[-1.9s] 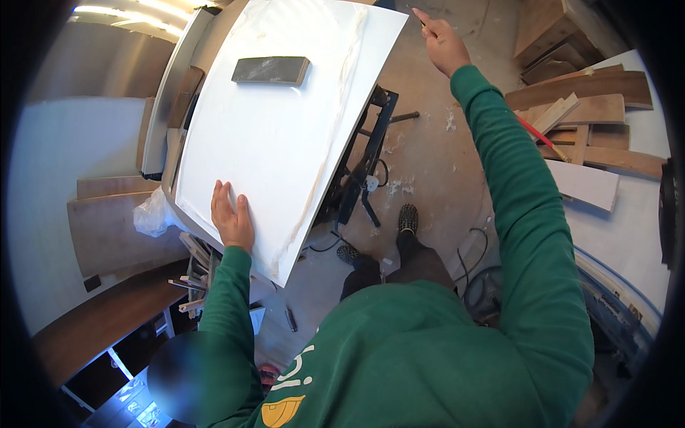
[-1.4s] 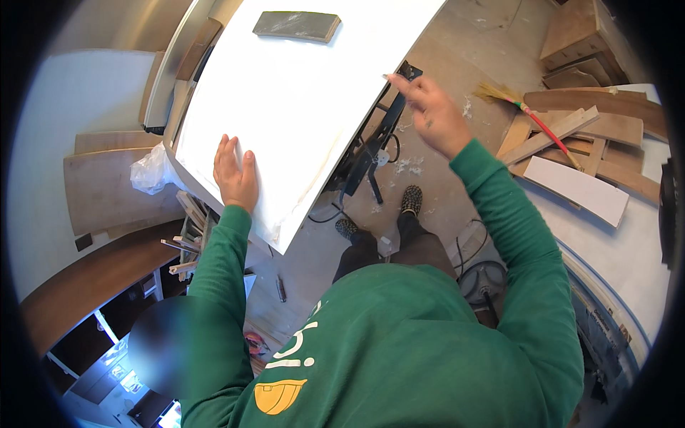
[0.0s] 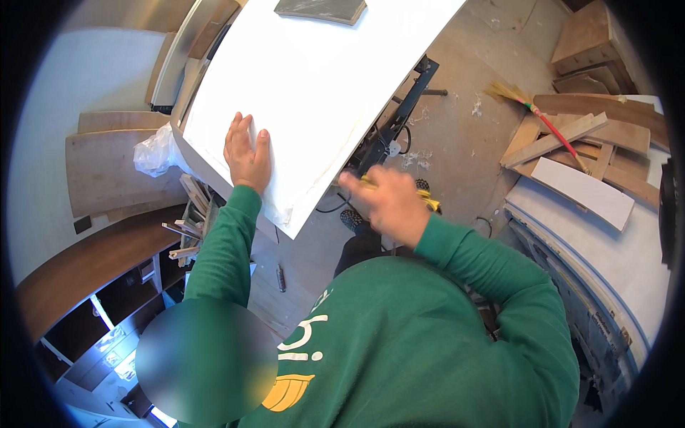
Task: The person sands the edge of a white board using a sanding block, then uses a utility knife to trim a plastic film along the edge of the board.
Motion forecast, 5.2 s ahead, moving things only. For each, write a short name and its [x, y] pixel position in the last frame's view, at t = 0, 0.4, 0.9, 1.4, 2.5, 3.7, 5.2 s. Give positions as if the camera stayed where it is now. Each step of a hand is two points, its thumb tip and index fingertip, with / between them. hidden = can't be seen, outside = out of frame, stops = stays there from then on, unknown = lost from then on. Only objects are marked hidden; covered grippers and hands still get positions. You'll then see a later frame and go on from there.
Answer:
yellow and black utility knife: [385, 188] [441, 86] [460, 34] [472, 19] [472, 9] [473, 9] [473, 18]
left hand: [263, 133]/[248, 117] [262, 133]/[248, 116] [257, 135]/[243, 119] [251, 138]/[238, 121] stops
right hand: [377, 196]/[345, 174] [434, 91]/[432, 72] [454, 35]/[456, 17] [468, 18]/[470, 3] [467, 8]/outside [471, 7]/outside [466, 8]/outside

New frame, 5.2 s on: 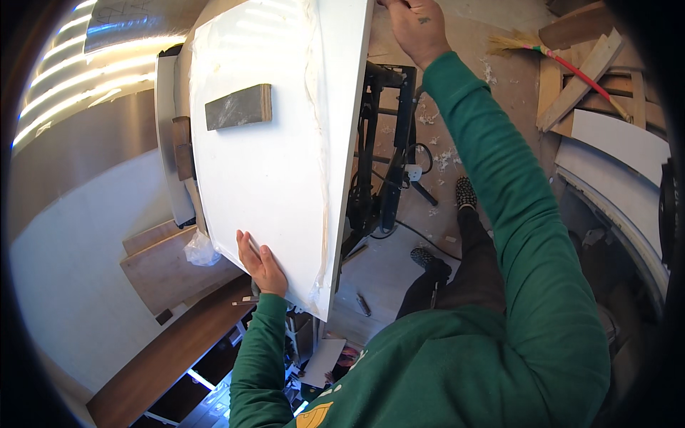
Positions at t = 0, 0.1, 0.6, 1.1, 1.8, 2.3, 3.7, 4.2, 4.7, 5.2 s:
yellow and black utility knife: [402, 3] [402, 3] hidden hidden [395, 85] [392, 78] [381, 211] [377, 222] [373, 232] [375, 218]
right hand: outside outside [378, 24]/outside outside [383, 95]/[353, 74] [385, 97]/[357, 73] [363, 211]/[342, 209] [376, 87]/[366, 69] [356, 234]/[340, 236] [374, 95]/[360, 77]

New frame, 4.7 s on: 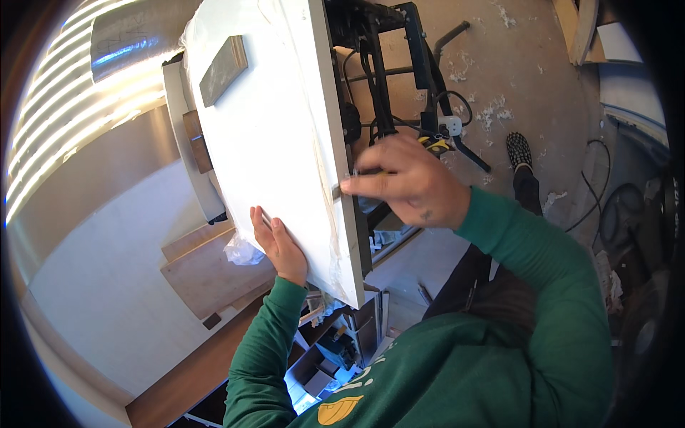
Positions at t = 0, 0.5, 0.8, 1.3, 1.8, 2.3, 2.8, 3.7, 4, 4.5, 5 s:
yellow and black utility knife: [392, 168] [389, 146] [387, 133] [391, 189] [392, 238] [365, 108] [395, 267] [380, 213] [373, 191] [392, 301] [502, 289]
left hand: [273, 222]/[257, 207] [274, 222]/[257, 206] [274, 222]/[257, 208] [275, 221]/[258, 207] [276, 218]/[260, 205] [277, 212]/[259, 199] [279, 210]/[259, 197] [279, 206]/[259, 194] [279, 203]/[259, 191] [278, 200]/[258, 188] [297, 213]/[268, 187]
right hand: [372, 177]/[344, 176] outside [368, 139]/[334, 138] [350, 17]/[315, 8] [380, 240]/[348, 241] [368, 113]/[334, 101] [388, 257]/[356, 266] [384, 251]/[356, 255] [375, 194]/[352, 182] [387, 301]/[361, 310] [491, 272]/[493, 272]

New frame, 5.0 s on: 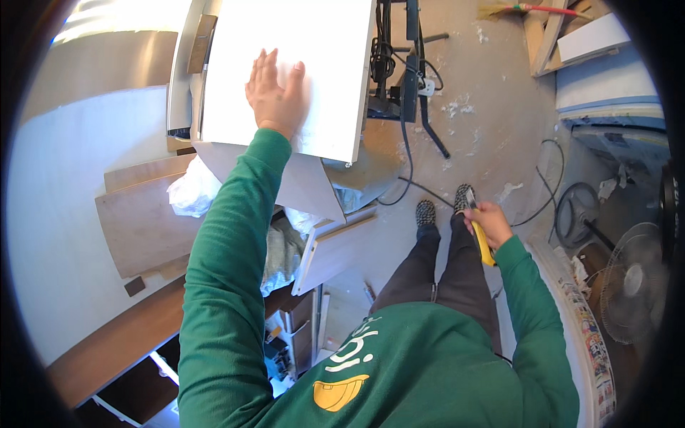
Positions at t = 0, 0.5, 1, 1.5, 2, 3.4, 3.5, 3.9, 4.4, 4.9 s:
yellow and black utility knife: [479, 230] [500, 246] [396, 99] [383, 135] [399, 83] [556, 223] [556, 214] [571, 199] [590, 118] [595, 96]
left hand: [300, 69]/[276, 51] [332, 172]/[324, 137] [280, 82]/[262, 75] [281, 81]/[263, 73] [280, 81]/[263, 72] [374, 69]/[363, 30] [377, 50]/[367, 12] outside outside outside
right hand: [466, 210]/[467, 213] [502, 214]/[496, 215] [388, 103]/[385, 85] [388, 145]/[376, 128] [390, 93]/[383, 75] [547, 232]/[553, 227] [548, 219]/[554, 215] [561, 204]/[566, 203] [586, 124]/[590, 126] [591, 102]/[595, 105]

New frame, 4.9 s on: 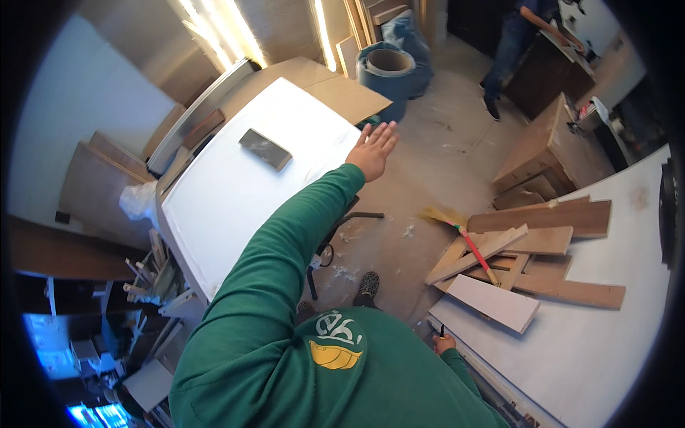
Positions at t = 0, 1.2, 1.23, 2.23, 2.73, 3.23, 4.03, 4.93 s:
yellow and black utility knife: [442, 334] [401, 284] [397, 282] hidden hidden [226, 358] [235, 343] hidden
left hand: [384, 155]/[396, 138] [225, 326]/[224, 321] [225, 325]/[225, 321] [265, 341]/[268, 344] [289, 382]/[295, 385] [218, 362]/[222, 353] [191, 391]/[194, 388] [125, 400]/[128, 408]
right hand: [433, 336]/[436, 339] [396, 294]/[401, 293] [393, 292]/[398, 291] [378, 245]/[385, 241] [364, 261]/[369, 255] [230, 367]/[236, 363] [242, 352]/[247, 345] unknown

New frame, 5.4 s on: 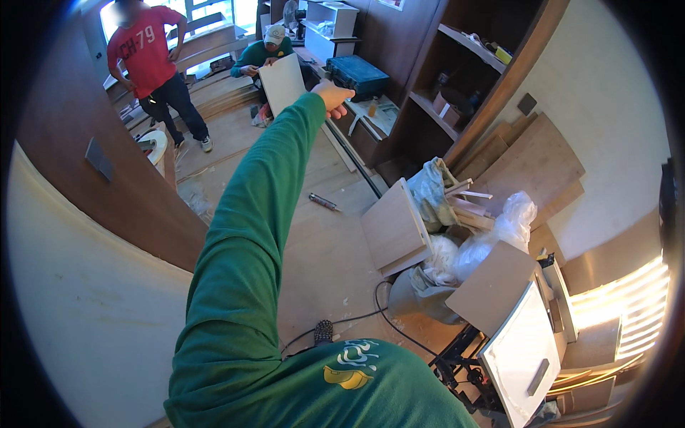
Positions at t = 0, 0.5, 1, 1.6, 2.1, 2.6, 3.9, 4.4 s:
yellow and black utility knife: hidden hidden hidden hidden hidden hidden [425, 340] [413, 313]
left hand: [355, 92]/[342, 108] [293, 326]/[288, 324] [287, 315]/[282, 325] [342, 124]/[323, 106] [344, 97]/[338, 101] [338, 98]/[331, 101] [261, 334]/[255, 330] [270, 332]/[266, 340]

